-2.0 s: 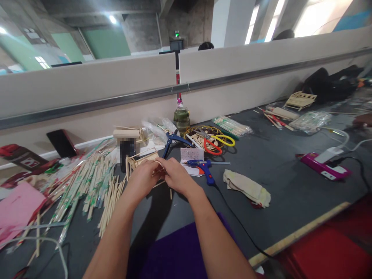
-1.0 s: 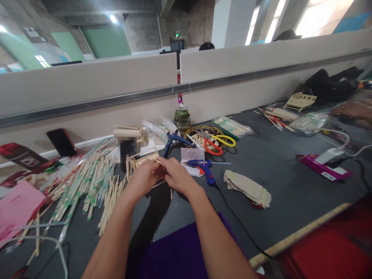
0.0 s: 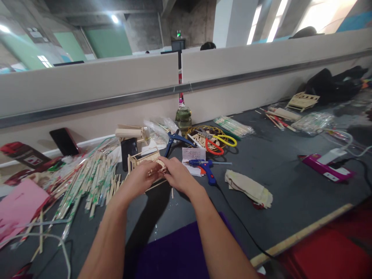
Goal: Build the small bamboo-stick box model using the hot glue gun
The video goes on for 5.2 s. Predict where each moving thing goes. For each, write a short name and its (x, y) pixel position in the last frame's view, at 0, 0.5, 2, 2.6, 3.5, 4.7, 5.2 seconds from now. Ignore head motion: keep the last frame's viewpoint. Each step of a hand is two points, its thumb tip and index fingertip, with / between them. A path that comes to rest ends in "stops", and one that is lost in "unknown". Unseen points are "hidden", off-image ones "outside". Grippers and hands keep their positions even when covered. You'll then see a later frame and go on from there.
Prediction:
left hand: (162, 173)/(162, 173) (141, 185)/(140, 182) (148, 180)/(146, 174) (156, 174)/(158, 163) (156, 174)/(159, 166) (138, 184)/(146, 166) (137, 184)/(146, 167)

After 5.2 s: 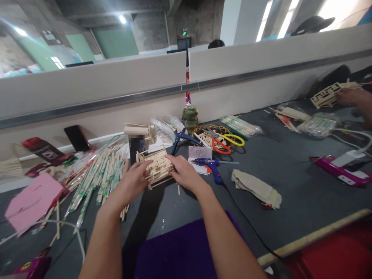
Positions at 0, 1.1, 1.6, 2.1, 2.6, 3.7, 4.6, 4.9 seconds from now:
short bamboo stick piece: hidden hidden hidden hidden hidden (139, 182) (140, 174) (140, 172)
left hand: (145, 180)/(153, 164) (152, 176)/(155, 164) (150, 178)/(156, 165) (151, 180)/(156, 166) (161, 182)/(163, 185) (145, 181)/(148, 181) (141, 177)/(146, 174) (141, 177)/(145, 175)
right hand: (173, 172)/(164, 156) (172, 172)/(164, 156) (171, 174)/(163, 157) (170, 176)/(162, 158) (167, 176)/(162, 158) (174, 158)/(175, 156) (210, 136)/(209, 134) (188, 137)/(190, 138)

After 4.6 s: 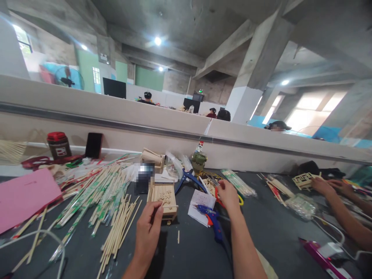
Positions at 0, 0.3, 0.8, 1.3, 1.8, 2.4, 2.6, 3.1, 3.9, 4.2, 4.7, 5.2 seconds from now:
dark blue cutter pliers: (187, 177) (187, 176) (190, 173) (180, 175) (162, 188) (182, 193) (169, 204) (164, 211) (163, 213) (164, 216) stops
short bamboo stick piece: (160, 204) (160, 202) (158, 201) (157, 202) hidden hidden hidden hidden (151, 203) (151, 203) hidden hidden
left hand: (162, 208)/(164, 205) (162, 208)/(163, 206) (159, 206)/(161, 203) (157, 203)/(161, 201) (157, 209)/(156, 207) (151, 204)/(155, 205) (150, 205)/(155, 207) (149, 208)/(155, 208) (148, 209)/(155, 209) (148, 211)/(155, 215) (146, 212)/(150, 221) (147, 209)/(152, 215)
right hand: (219, 186)/(218, 183) (199, 179)/(200, 180) (197, 174)/(198, 173) (196, 186)/(194, 181) (151, 227)/(175, 188) (179, 210)/(185, 189) (179, 228)/(173, 198) (179, 235)/(169, 201) (179, 237)/(168, 202) (179, 235)/(168, 204) (178, 237)/(168, 210) (179, 237)/(167, 210)

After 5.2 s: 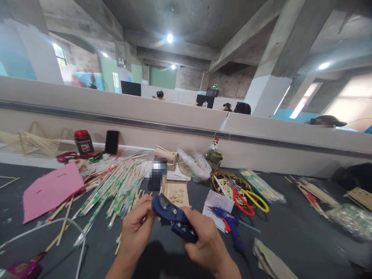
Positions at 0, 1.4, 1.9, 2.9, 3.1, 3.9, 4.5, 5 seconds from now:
dark blue cutter pliers: (174, 216) (200, 200) (233, 197) (236, 169) (235, 174) (226, 179) (233, 184) (233, 184)
left hand: (157, 209)/(162, 215) (160, 198)/(160, 198) (172, 206)/(172, 206) (162, 199)/(165, 196) (162, 201)/(155, 194) (158, 197)/(156, 196) (153, 196)/(152, 199) (150, 196)/(150, 198)
right hand: (191, 241)/(178, 211) (195, 207)/(197, 199) (224, 199)/(219, 192) (236, 177)/(233, 180) (242, 182)/(240, 184) (231, 182)/(231, 180) (193, 205)/(187, 202) (197, 201)/(192, 198)

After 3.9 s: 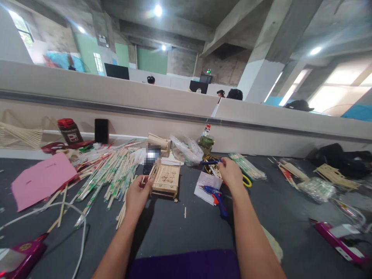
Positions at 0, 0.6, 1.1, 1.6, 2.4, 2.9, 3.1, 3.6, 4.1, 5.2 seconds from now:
dark blue cutter pliers: (215, 161) (222, 164) stops
short bamboo stick piece: hidden hidden hidden (165, 185) (169, 188) (163, 191) (167, 191) (163, 194) (169, 189) (171, 192)
left hand: (153, 180)/(151, 180) (148, 180)/(146, 182) (144, 179)/(145, 181) (156, 185)/(161, 187) (159, 192)/(160, 194) (155, 187)/(154, 190) (144, 182)/(146, 182) (156, 194)/(154, 190) (161, 189)/(157, 188) (162, 194)/(162, 179)
right hand: (220, 164)/(220, 162) (186, 185)/(180, 183) (189, 181)/(184, 179) (174, 188)/(170, 185) (180, 184)/(180, 186) (174, 192)/(170, 192) (175, 191)/(172, 192) (175, 192)/(171, 193) (182, 185)/(178, 183) (181, 191)/(176, 191)

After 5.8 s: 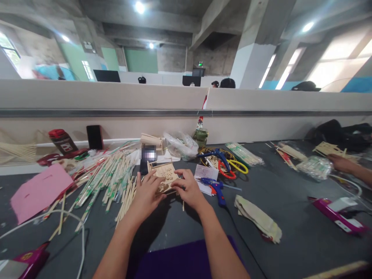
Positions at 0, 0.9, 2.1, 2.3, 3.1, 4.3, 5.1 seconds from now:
left hand: (162, 193)/(166, 181) (160, 187)/(165, 172) (157, 192)/(167, 171) (157, 191)/(167, 170) (157, 189)/(165, 171) stops
right hand: (175, 186)/(170, 187) (179, 185)/(175, 168) stops

